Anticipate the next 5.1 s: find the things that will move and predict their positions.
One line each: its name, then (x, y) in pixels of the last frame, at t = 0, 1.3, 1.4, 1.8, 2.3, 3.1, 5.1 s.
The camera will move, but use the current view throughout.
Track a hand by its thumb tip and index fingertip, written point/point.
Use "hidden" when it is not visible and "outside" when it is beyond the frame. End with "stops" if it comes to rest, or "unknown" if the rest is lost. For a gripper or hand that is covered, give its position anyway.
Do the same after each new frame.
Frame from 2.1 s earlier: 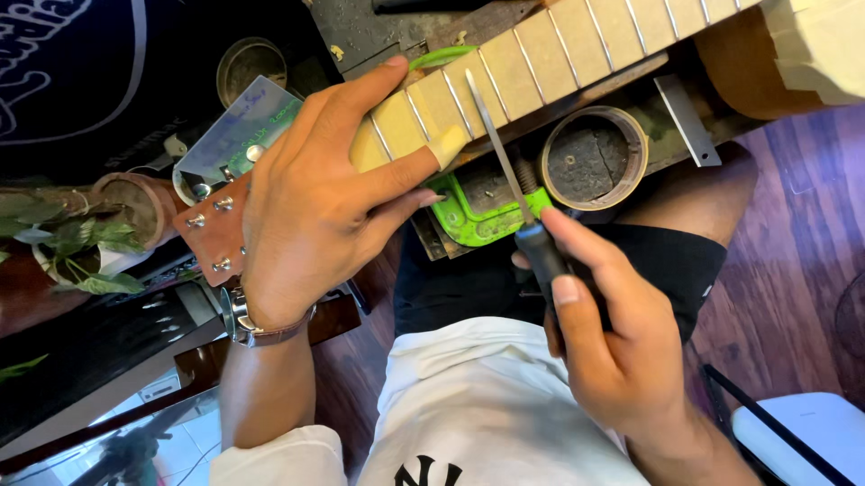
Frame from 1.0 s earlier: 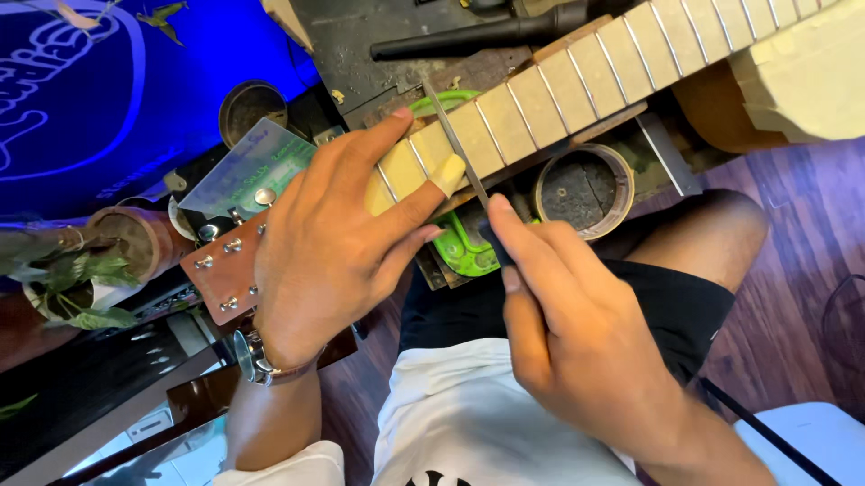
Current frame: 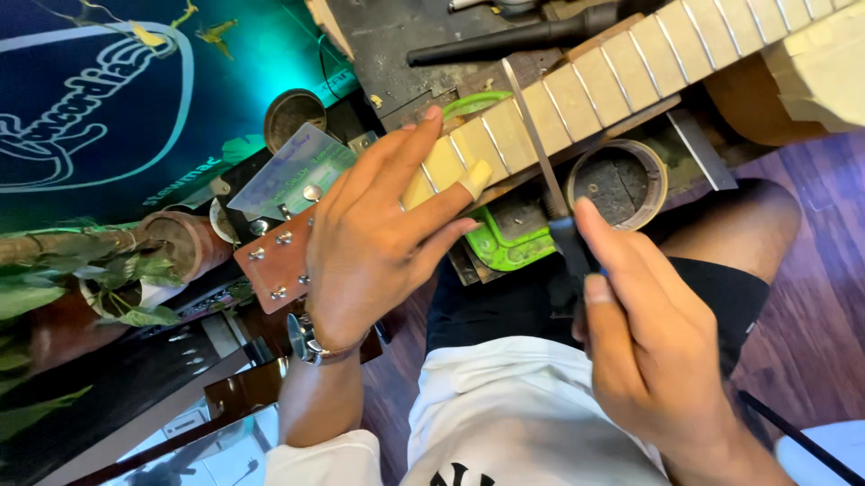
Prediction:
fret file with black and blue handle: (558, 205) (503, 185) (512, 194) (503, 181) (529, 227) (541, 264) hidden
left hand: (479, 212)/(472, 187) (465, 215)/(471, 173) (467, 213)/(472, 175) (472, 214)/(463, 186) (469, 213)/(474, 186) (471, 207)/(486, 189) outside
right hand: (604, 279)/(586, 209) (536, 270)/(514, 205) (529, 281)/(519, 206) (521, 262)/(509, 191) (553, 305)/(538, 247) (567, 337)/(551, 289) unknown

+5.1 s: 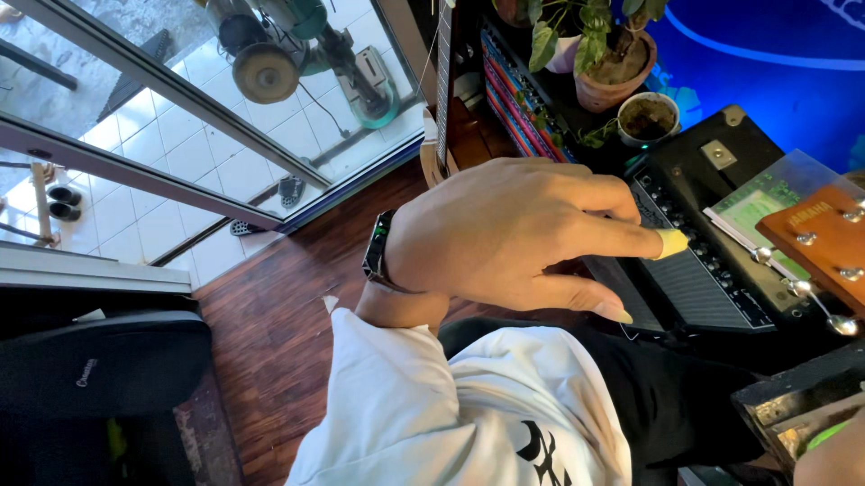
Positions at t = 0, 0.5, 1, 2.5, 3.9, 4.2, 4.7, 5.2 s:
fret file with black and blue handle: hidden hidden outside (804, 413) (425, 142) (498, 194) (454, 172) (426, 180)
glass door with logo decal: (223, 88) (223, 88) (223, 88) (223, 88) (223, 88) (223, 88) (223, 88) outside
dark padded swivel chair: hidden hidden hidden (462, 412) (420, 229) stops
left hand: (620, 313)/(661, 249) (632, 298)/(691, 237) (631, 278)/(676, 228) outside (236, 256)/(232, 231) (162, 148)/(142, 128) outside outside

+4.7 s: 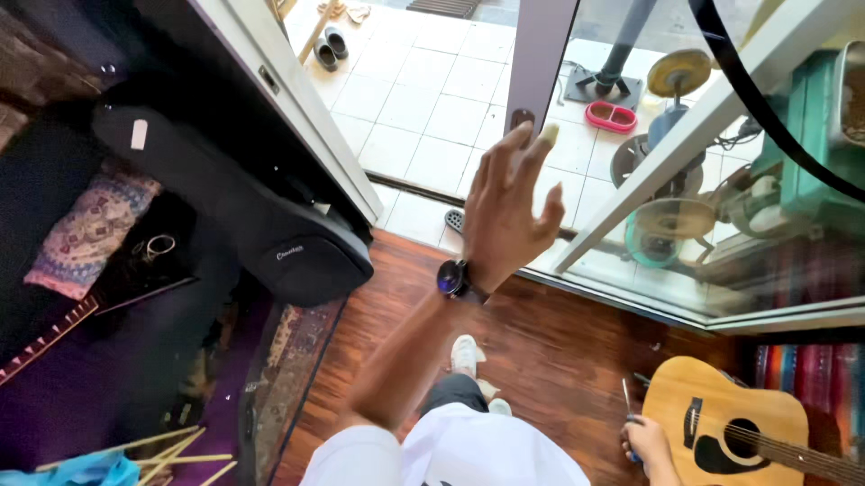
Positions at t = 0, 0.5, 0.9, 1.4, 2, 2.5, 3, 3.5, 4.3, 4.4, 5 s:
fret file with black and blue handle: (630, 413) (578, 360) (593, 345) (565, 335) (530, 318) (516, 328) (509, 325) (506, 399) outside outside outside
glass door with logo decal: (696, 155) (588, 76) (566, 63) (509, 89) (397, 90) (350, 128) (318, 118) (411, 75) stops
left hand: (555, 183)/(551, 130) (508, 90)/(474, 44) (461, 108)/(397, 62) (334, 94)/(262, 60) (131, 50)/(70, 52) (31, 50)/outside (2, 45)/outside (296, 109)/(278, 106) outside outside outside
right hand: (626, 433)/(621, 426) (580, 370)/(577, 368) (594, 358)/(593, 357) (569, 344)/(564, 343) (530, 328)/(527, 326) (515, 343)/(511, 344) (507, 340)/(505, 339) (493, 409)/(497, 400) outside outside outside

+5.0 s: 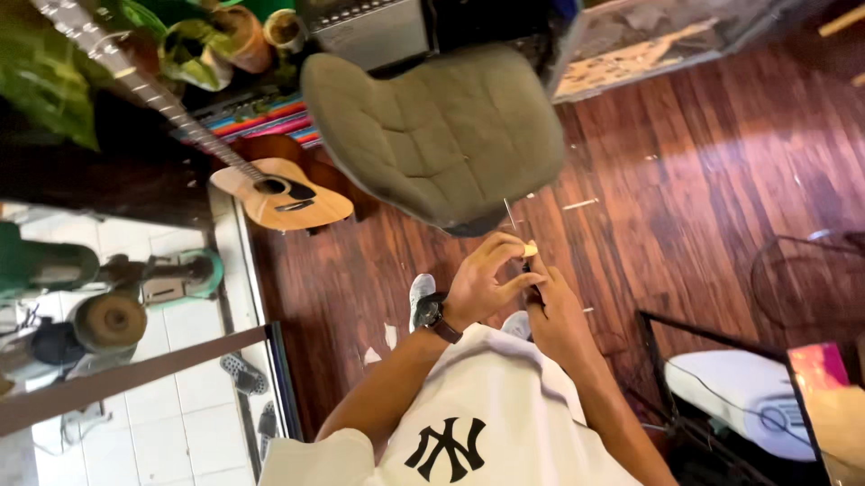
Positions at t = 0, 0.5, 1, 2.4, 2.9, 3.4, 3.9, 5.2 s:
fret file with black and blue handle: (522, 247) (566, 223) (655, 207) outside outside outside outside outside
left hand: (541, 278)/(531, 255) (578, 244)/(577, 234) (680, 233)/(680, 213) outside outside outside outside outside
right hand: (533, 299)/(529, 246) (564, 270)/(569, 215) (652, 255)/(670, 200) outside outside outside outside (855, 161)/outside

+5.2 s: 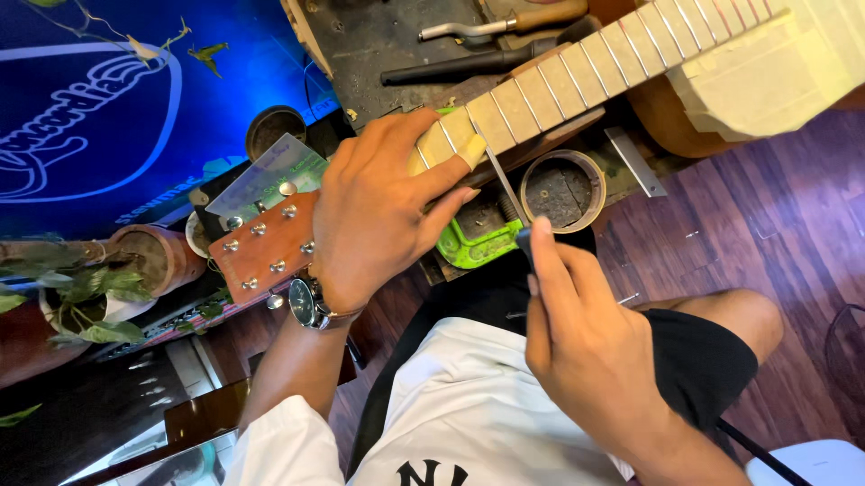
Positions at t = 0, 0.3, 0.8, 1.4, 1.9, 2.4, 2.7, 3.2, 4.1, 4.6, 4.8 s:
fret file with black and blue handle: (520, 220) (489, 166) (519, 220) (494, 169) (527, 232) (500, 175) (498, 169) (518, 221) (494, 170) (519, 223) (507, 198)
right hand: (543, 284)/(540, 222) (507, 240)/(502, 172) (543, 288)/(543, 226) (517, 226)/(514, 165) (553, 299)/(552, 251) (519, 233)/(520, 178) (518, 228)/(521, 170) (564, 297)/(530, 245) (513, 230)/(514, 170) (543, 290)/(530, 238) (531, 262)/(512, 211)

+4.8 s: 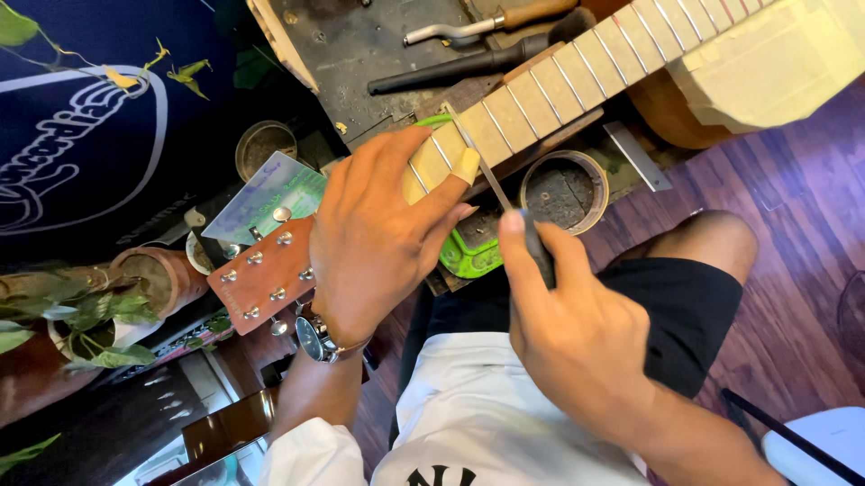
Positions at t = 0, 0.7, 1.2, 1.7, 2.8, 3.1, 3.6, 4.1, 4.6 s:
fret file with black and blue handle: (506, 205) (523, 236) (492, 182) (544, 194) (528, 233) (494, 178) (528, 234) (504, 186) (501, 184)
right hand: (535, 269)/(512, 219) (540, 296)/(545, 246) (515, 248)/(515, 186) (580, 252)/(576, 191) (564, 289)/(551, 237) (526, 239)/(511, 183) (563, 290)/(549, 242) (544, 232)/(530, 186) (542, 237)/(525, 185)

